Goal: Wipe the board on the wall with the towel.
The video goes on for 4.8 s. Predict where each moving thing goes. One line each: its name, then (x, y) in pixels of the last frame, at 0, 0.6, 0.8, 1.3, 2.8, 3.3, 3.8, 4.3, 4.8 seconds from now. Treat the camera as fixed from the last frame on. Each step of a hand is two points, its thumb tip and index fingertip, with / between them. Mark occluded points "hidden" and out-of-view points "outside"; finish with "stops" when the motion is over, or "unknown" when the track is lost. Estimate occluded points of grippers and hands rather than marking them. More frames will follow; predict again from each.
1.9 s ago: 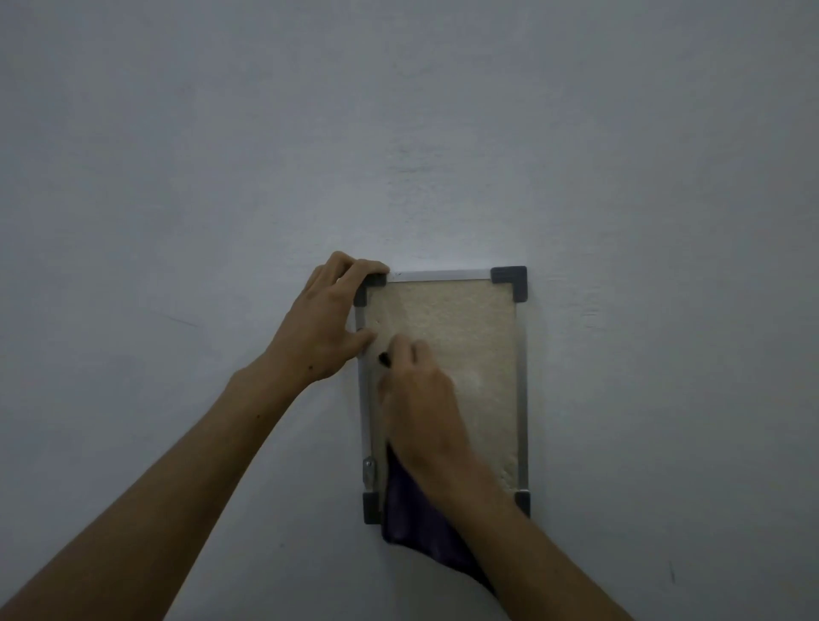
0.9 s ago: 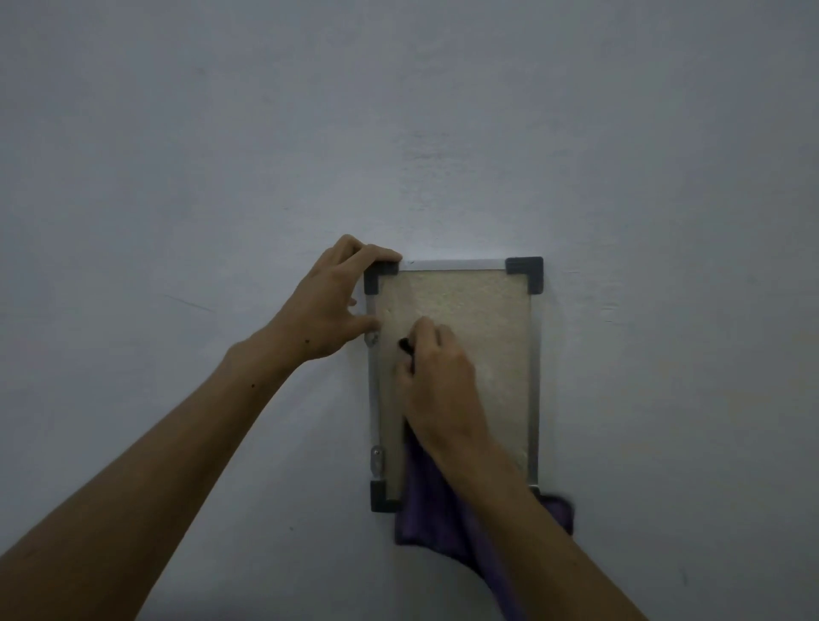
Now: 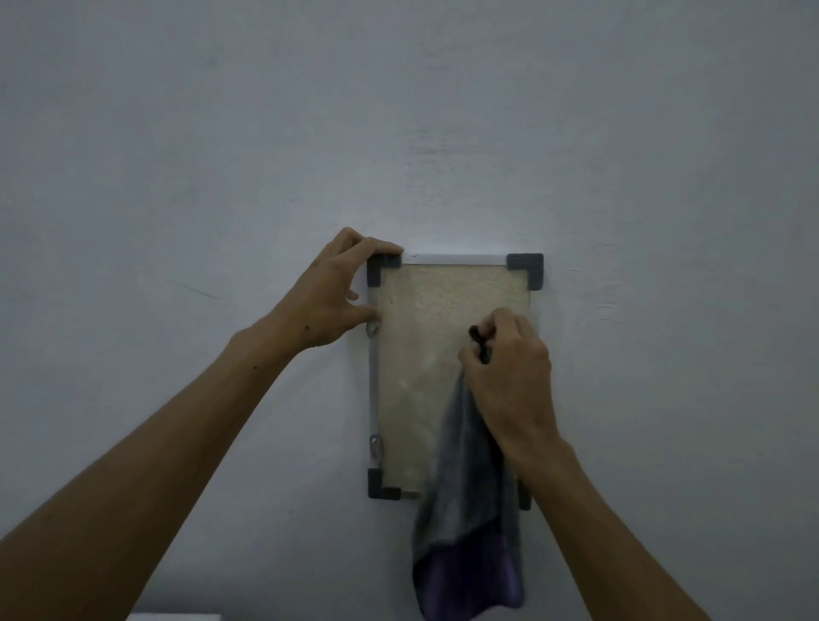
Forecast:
grey and purple towel: (470, 506) (507, 500) (543, 501) (545, 512) (511, 513) (493, 513) (487, 499) (474, 513) (476, 528)
left hand: (383, 311)/(396, 246) (385, 313)/(396, 248) (392, 311)/(396, 249) (401, 320)/(402, 251) (403, 323)/(406, 252) (403, 322)/(407, 252) (402, 322)/(406, 253) (402, 323)/(405, 252) (417, 330)/(416, 282)
right hand: (469, 343)/(478, 339) (531, 337)/(534, 333) (542, 332)/(545, 328) (524, 370)/(514, 352) (498, 373)/(488, 357) (482, 388)/(469, 372) (480, 360)/(472, 347) (460, 380)/(455, 367) (477, 389)/(483, 390)

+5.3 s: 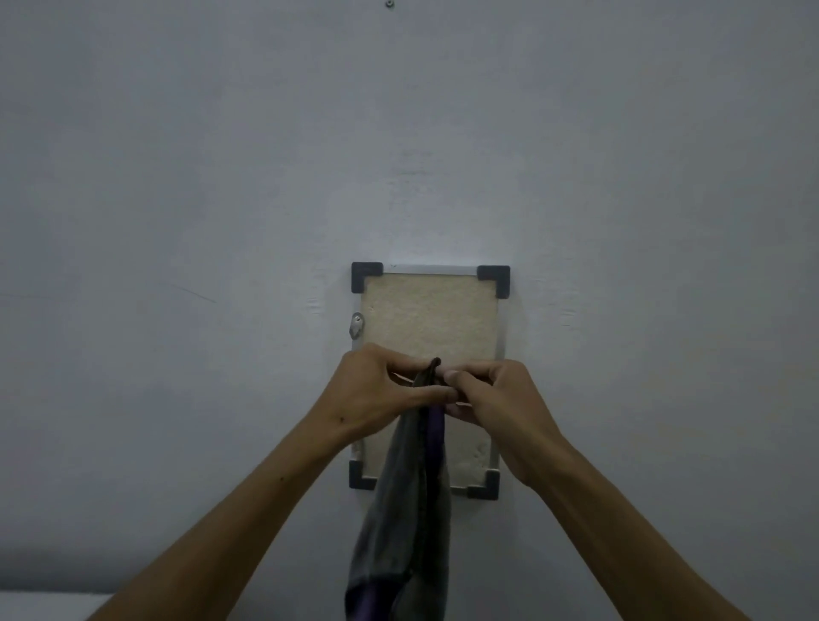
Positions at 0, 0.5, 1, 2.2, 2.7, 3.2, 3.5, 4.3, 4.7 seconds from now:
grey and purple towel: (406, 512) (410, 491) (425, 493) (447, 502) (404, 513) (401, 509) (391, 489) (383, 507) (389, 504)
left hand: (448, 394)/(446, 367) (423, 353)/(428, 335) (450, 375)/(456, 363) (455, 363)/(452, 351) (433, 361)/(432, 351) (418, 358)/(416, 350) (368, 352)/(364, 343) (414, 356)/(417, 351) (441, 348)/(439, 341)
right hand: (448, 372)/(434, 374) (476, 344)/(475, 329) (490, 357)/(505, 341) (490, 353)/(510, 355) stops

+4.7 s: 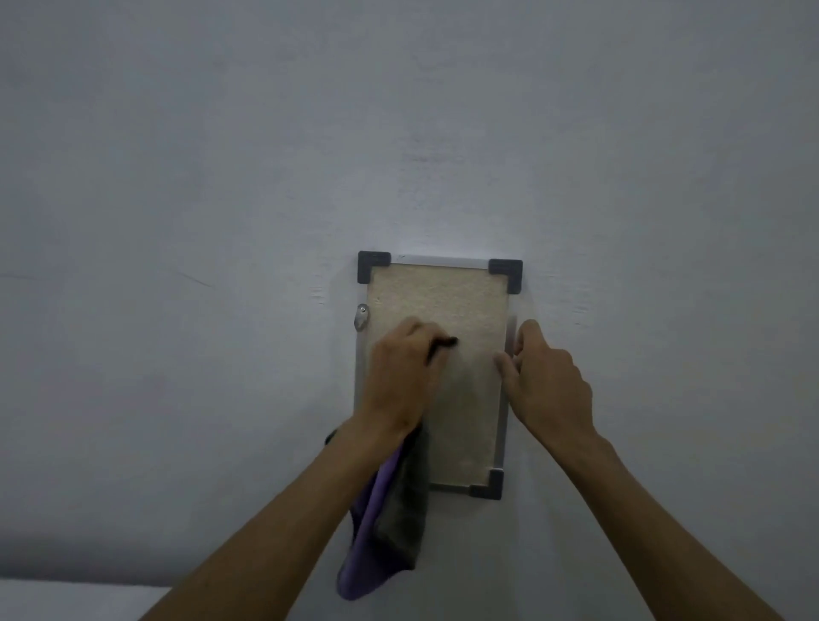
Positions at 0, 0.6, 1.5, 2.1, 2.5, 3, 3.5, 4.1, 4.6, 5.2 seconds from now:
grey and purple towel: (390, 502) (406, 485) (360, 463) (370, 462) (356, 469) (367, 485) (370, 506) (400, 514) (409, 514) (439, 509)
left hand: (448, 343)/(446, 335) (446, 338)/(443, 324) (390, 321)/(397, 310) (377, 322)/(380, 307) (374, 338)/(376, 321) (379, 352)/(377, 337) (393, 378)/(393, 365) (394, 373)/(387, 372) (400, 362)/(393, 364) (426, 358)/(423, 355)
right hand: (497, 351)/(516, 349) (495, 352)/(516, 355) (497, 350)/(516, 359) (496, 352)/(516, 359) (497, 354)/(516, 361) (496, 373)/(513, 381) (493, 391)/(508, 409) stops

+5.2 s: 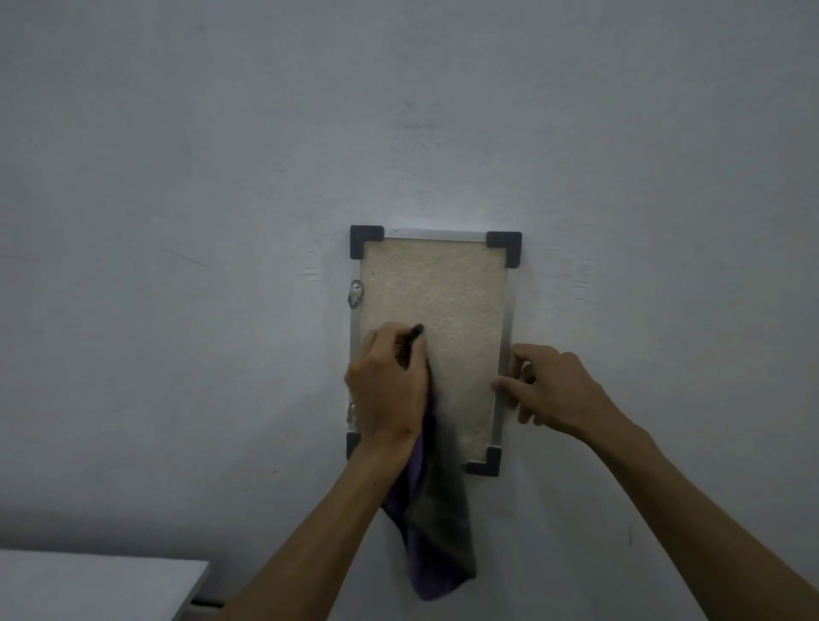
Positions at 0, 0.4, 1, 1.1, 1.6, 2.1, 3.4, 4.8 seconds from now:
grey and purple towel: (435, 487) (445, 476) (454, 482) (461, 467) (457, 482) (484, 500) (473, 461) (513, 477)
left hand: (422, 336)/(419, 333) (404, 328)/(398, 323) (431, 318)/(424, 312) (420, 309)/(415, 308) (501, 332)/(495, 330) (501, 366)/(500, 363) (505, 334)/(508, 328) (365, 384)/(339, 373)
right hand: (494, 374)/(511, 383) (495, 380)/(513, 387) (495, 381)/(508, 386) (496, 381)/(507, 386) (509, 379)/(511, 388) (510, 390)/(510, 396) (531, 353)/(529, 357) (497, 339)/(497, 335)

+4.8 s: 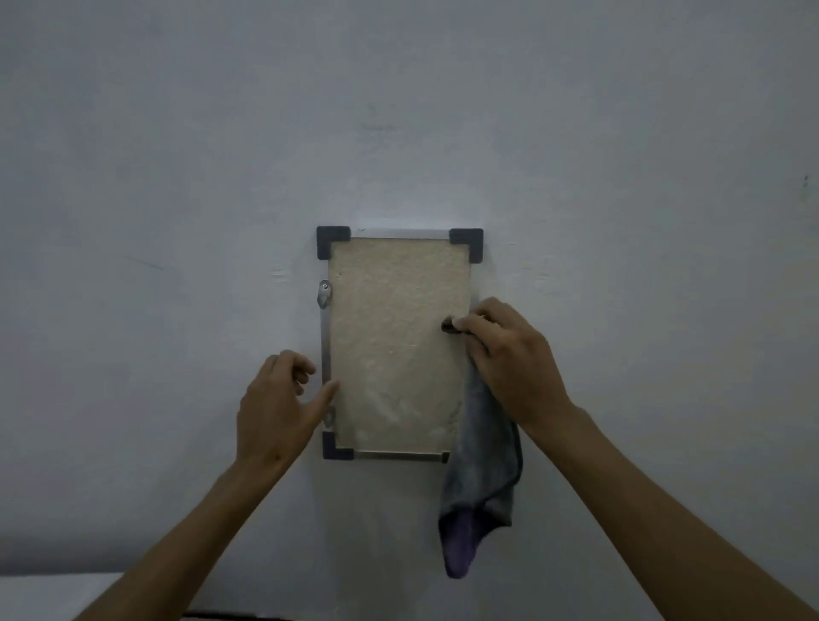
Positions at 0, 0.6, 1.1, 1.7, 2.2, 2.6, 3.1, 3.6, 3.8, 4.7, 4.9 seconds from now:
grey and purple towel: (482, 461) (473, 502) (487, 520) (476, 548) (466, 553) (473, 558) (467, 550) (465, 555) (476, 485) (452, 556) (444, 522)
left hand: (339, 382)/(312, 373) (336, 386)/(322, 376) (336, 389)/(323, 383) (337, 402)/(320, 392) (336, 413)/(321, 406) (335, 413)/(324, 410) (334, 415)/(325, 411) (339, 393)/(316, 374) (346, 355)/(311, 302) (352, 332)/(347, 223) (345, 334)/(344, 224)
right hand: (463, 332)/(463, 328) (462, 367)/(458, 354) (464, 406)/(456, 392) (458, 429)/(450, 420) (459, 426)/(451, 415) (455, 452)/(444, 439) (449, 435)/(444, 433) (444, 437)/(441, 436) (459, 346)/(456, 343) (434, 459)/(420, 451) (436, 393)/(436, 391)

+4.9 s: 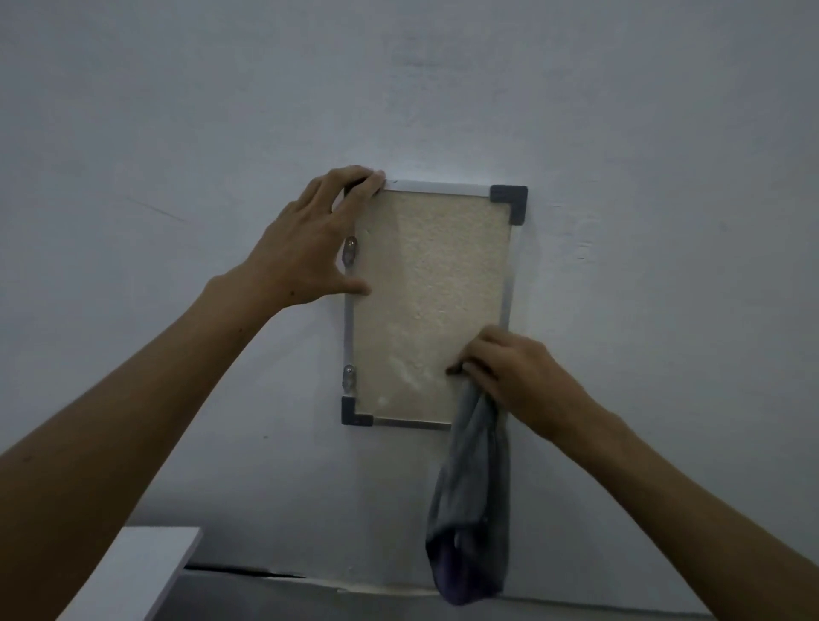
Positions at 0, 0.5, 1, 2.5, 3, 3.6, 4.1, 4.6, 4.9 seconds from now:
grey and purple towel: (470, 493) (488, 485) (455, 495) (430, 453) (435, 447) (384, 461) (408, 434) (399, 424) (394, 424)
left hand: (371, 296)/(375, 174) (366, 296)/(369, 171) (369, 297)/(371, 172) (369, 297)/(372, 174) (358, 285)/(362, 172) (358, 279)/(356, 168) (364, 319)/(344, 303) (356, 355)/(345, 339) (354, 356)/(344, 349)
right hand: (465, 362)/(464, 360) (460, 362)/(464, 365) (454, 374)/(450, 372) (452, 320)/(455, 315) (421, 315)/(422, 308) (392, 341)/(390, 329) (378, 309)/(373, 300) (373, 304)/(372, 298) (368, 293)/(368, 289)

